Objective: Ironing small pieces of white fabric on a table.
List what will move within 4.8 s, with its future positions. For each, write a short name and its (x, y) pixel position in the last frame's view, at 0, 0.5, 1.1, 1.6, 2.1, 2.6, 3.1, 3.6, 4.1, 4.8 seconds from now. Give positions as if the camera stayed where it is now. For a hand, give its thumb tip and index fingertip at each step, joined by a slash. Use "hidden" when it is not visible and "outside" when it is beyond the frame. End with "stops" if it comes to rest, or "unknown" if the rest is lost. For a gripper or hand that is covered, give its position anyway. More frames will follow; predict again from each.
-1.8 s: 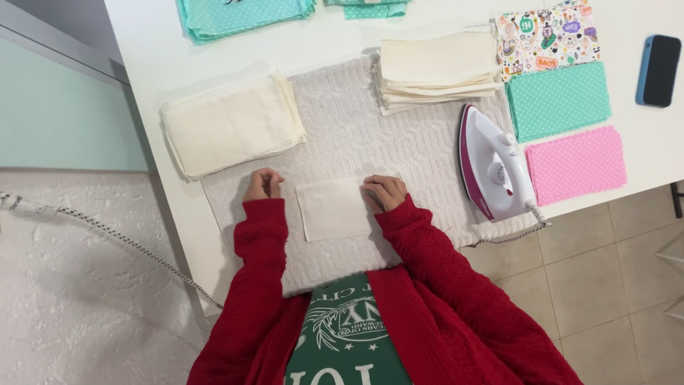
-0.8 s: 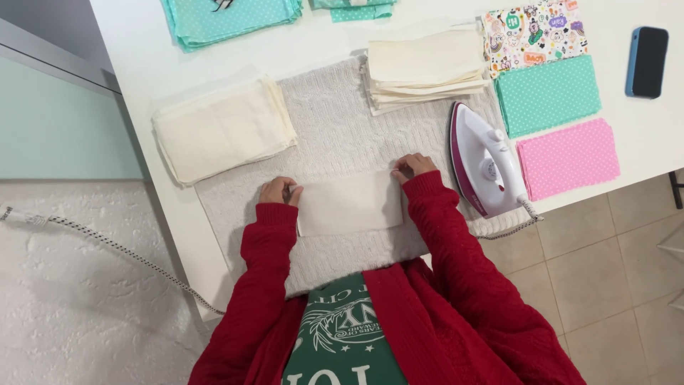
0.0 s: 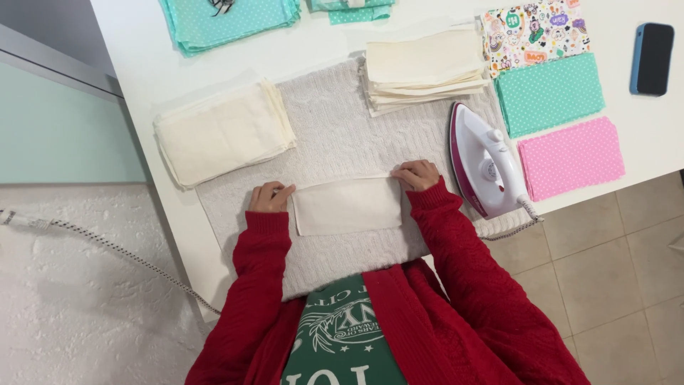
small white fabric piece: (346, 204) (334, 202) (331, 198) (334, 196) (333, 197) (331, 198) (331, 198) (331, 198) (331, 198) (347, 201)
white and magenta iron: (485, 164) (485, 164) (485, 164) (485, 164) (485, 164) (485, 164) (472, 158) (413, 189) stops
left hand: (286, 192)/(292, 188) (387, 205)/(379, 171) (382, 204)/(379, 170) (385, 200)/(381, 170) (381, 202)/(380, 173) (382, 200)/(381, 173) (381, 199)/(381, 172) (379, 198)/(380, 171) (373, 203)/(365, 174) (351, 173)/(349, 176)
right hand: (397, 166)/(394, 172) (392, 169)/(388, 172) (385, 192)/(396, 174) (402, 192)/(406, 185) (392, 166)/(390, 169) (428, 155)/(426, 156) (474, 149)/(489, 150) (409, 182)/(427, 188) stops

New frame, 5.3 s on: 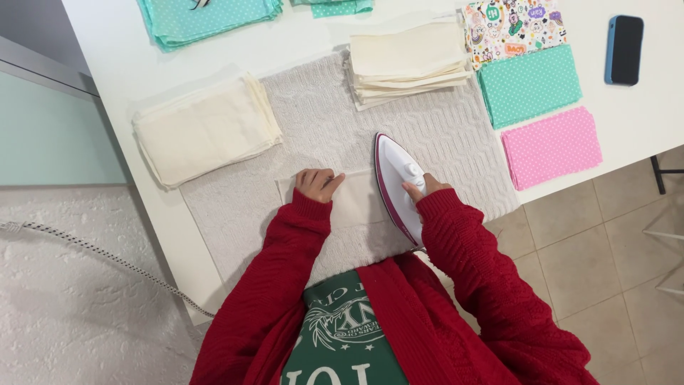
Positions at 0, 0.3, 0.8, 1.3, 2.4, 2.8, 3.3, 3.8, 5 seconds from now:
white and magenta iron: (403, 187) (403, 187) (407, 186) (431, 164) (385, 169) (369, 170) (349, 170) (327, 174) (318, 176)
left hand: (338, 175)/(340, 180) (339, 174)/(340, 180) (341, 174)/(339, 180) (341, 174)/(340, 179) (291, 185)/(292, 184) (282, 184)/(285, 184) (275, 187)/(280, 186) (257, 188)/(261, 186) (251, 188)/(253, 201)
right hand: (399, 183)/(417, 188) (400, 183)/(418, 188) (408, 182)/(424, 188) (420, 173)/(442, 164) (392, 180)/(406, 166) (375, 181)/(390, 167) (350, 183)/(366, 167) (325, 187)/(337, 167) (309, 181)/(320, 162)

